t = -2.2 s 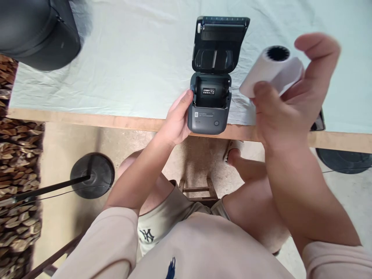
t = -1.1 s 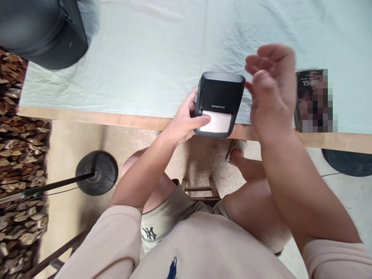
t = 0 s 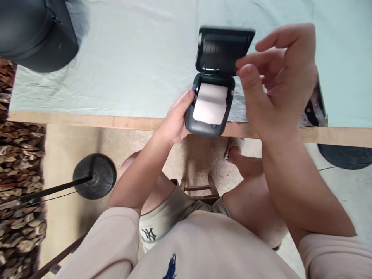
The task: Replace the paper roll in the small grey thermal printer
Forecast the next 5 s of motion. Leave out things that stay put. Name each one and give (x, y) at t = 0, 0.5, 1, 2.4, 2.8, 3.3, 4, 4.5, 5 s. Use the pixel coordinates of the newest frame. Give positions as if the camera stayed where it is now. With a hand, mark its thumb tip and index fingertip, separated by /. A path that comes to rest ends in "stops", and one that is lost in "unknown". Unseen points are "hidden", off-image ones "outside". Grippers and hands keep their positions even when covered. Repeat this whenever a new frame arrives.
small grey thermal printer: (210, 105) (213, 107) (204, 99) (208, 104) (212, 105) (207, 105) (211, 104) (209, 107) (210, 103)
white paper roll with wide black core: (212, 95) (221, 100) (243, 83) hidden (240, 94) stops
white paper roll with narrow core: (268, 84) (268, 84) (268, 84) (209, 96) (211, 104) (200, 124) (213, 96) (219, 99) (279, 74)
left hand: (184, 80)/(202, 82) (200, 87)/(206, 86) (179, 81)/(197, 83) (190, 83)/(202, 83) (210, 117)/(205, 83) (194, 86)/(203, 87) (189, 78)/(205, 85) (199, 89)/(208, 90) (197, 85)/(206, 88)
right hand: (238, 71)/(244, 72) (221, 102)/(220, 83) (224, 94)/(234, 81) (214, 98)/(209, 102) (255, 78)/(274, 28) (205, 103)/(212, 75) (237, 76)/(249, 78) (225, 108)/(226, 81) (261, 87)/(277, 66)

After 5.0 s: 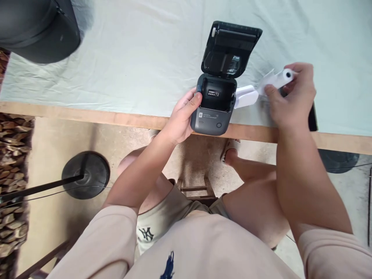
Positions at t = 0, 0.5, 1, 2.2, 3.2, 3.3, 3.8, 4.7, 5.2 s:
small grey thermal printer: (213, 105) (212, 104) (212, 105) (216, 107) (211, 105) (213, 105) (214, 110) (208, 99) (208, 99)
white paper roll with wide black core: (245, 96) (238, 98) (242, 104) (214, 106) (206, 122) (209, 120) (222, 108) (244, 92) (239, 103)
left hand: (202, 87)/(210, 90) (199, 86)/(209, 88) (198, 87)/(210, 86) (219, 114)/(212, 91) (189, 83)/(201, 93) (192, 84)/(206, 90) (212, 95)/(214, 93) (186, 84)/(203, 81) (185, 85)/(203, 83)
right hand: (259, 93)/(274, 74) (229, 102)/(232, 90) (230, 110)/(247, 85) (256, 81)/(266, 49) (209, 111)/(220, 70) (213, 104)/(231, 70) (220, 112)/(218, 99) (236, 104)/(245, 81) (261, 85)/(278, 72)

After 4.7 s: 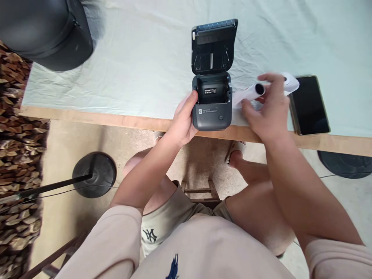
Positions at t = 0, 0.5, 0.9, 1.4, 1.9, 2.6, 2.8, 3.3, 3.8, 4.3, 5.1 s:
small grey thermal printer: (212, 102) (213, 101) (216, 104) (217, 106) (220, 109) (214, 109) (215, 106) (217, 110) (217, 111) (218, 111) (212, 106)
white paper roll with wide black core: (249, 94) (245, 103) stops
white paper roll with narrow core: (288, 84) (277, 86) (303, 60) (221, 100) (222, 108) (211, 125) (212, 122) (213, 127) (218, 102) (226, 102) (279, 87)
left hand: (191, 87)/(208, 83) (190, 88)/(208, 86) (200, 90)/(210, 93) (205, 90)/(213, 93) (224, 115)/(216, 95) (205, 91)/(214, 93) (193, 85)/(210, 90) (194, 87)/(213, 90) (203, 88)/(216, 91) (208, 90)/(215, 93) (193, 85)/(206, 82)
right hand: (241, 106)/(251, 83) (267, 87)/(285, 73) (282, 84)/(301, 50) (229, 100)/(221, 102) (260, 86)/(272, 45) (217, 112)/(221, 80) (220, 118)/(223, 79) (217, 116)/(221, 85) (233, 100)/(230, 98) (231, 110)/(229, 88) (266, 102)/(279, 71)

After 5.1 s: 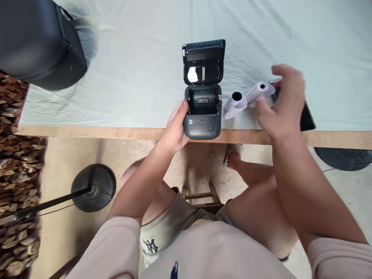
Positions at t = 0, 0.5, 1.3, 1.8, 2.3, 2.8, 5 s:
white paper roll with wide black core: (234, 104) (239, 94) (203, 111) (206, 130) (205, 128) (209, 109) (236, 101)
white paper roll with narrow core: (257, 92) (257, 92) (257, 92) (257, 92) (257, 92) hidden (265, 75)
left hand: (182, 95)/(195, 90) (188, 95)/(200, 97) (199, 104)/(200, 101) (205, 121)/(202, 97) (186, 95)/(196, 102) (195, 100)/(204, 98) (191, 95)/(198, 100)
right hand: (253, 105)/(261, 76) (229, 98)/(248, 72) (207, 119)/(204, 121) (226, 98)/(224, 73) unknown

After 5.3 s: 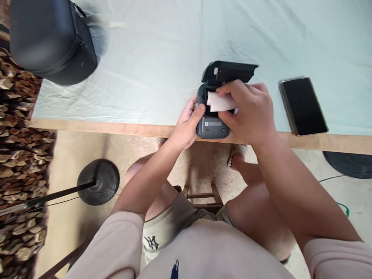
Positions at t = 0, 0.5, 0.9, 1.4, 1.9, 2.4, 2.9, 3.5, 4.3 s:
white paper roll with wide black core: (245, 100) (245, 100) (245, 100) (245, 100) (245, 100) (245, 100) (245, 100) (243, 96) (222, 102)
white paper roll with narrow core: (221, 102) (215, 114) (210, 132) (207, 128) (215, 106) (246, 86) (260, 88) (274, 90) (274, 90)
left hand: (208, 96)/(208, 97) (215, 112)/(208, 99) (207, 104)/(210, 99) (191, 93)/(204, 98) (203, 96)/(211, 99) (204, 96)/(210, 100) (198, 91)/(209, 96) (199, 92)/(209, 93) (207, 96)/(212, 97)
right hand: (221, 109)/(211, 100) (234, 105)/(235, 110) (215, 115)/(218, 87) (216, 120)/(216, 89) (233, 97)/(229, 95) (254, 98)/(247, 74) unknown

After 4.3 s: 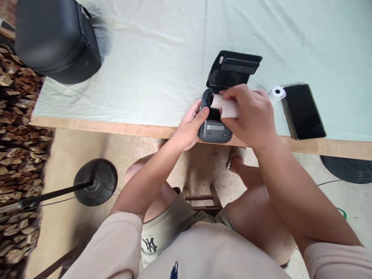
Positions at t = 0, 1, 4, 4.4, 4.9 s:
white paper roll with wide black core: (224, 105) (213, 131) (240, 104) hidden hidden
white paper roll with narrow core: (275, 95) (275, 95) (287, 73) (220, 107) (214, 106)
left hand: (210, 99)/(214, 100) (210, 109)/(210, 99) (200, 93)/(207, 94) (208, 97)/(210, 96) (204, 96)/(209, 99)
right hand: (224, 110)/(216, 100) (216, 111)/(223, 88) (227, 104)/(231, 61) (227, 112)/(210, 103) (219, 111)/(210, 117)

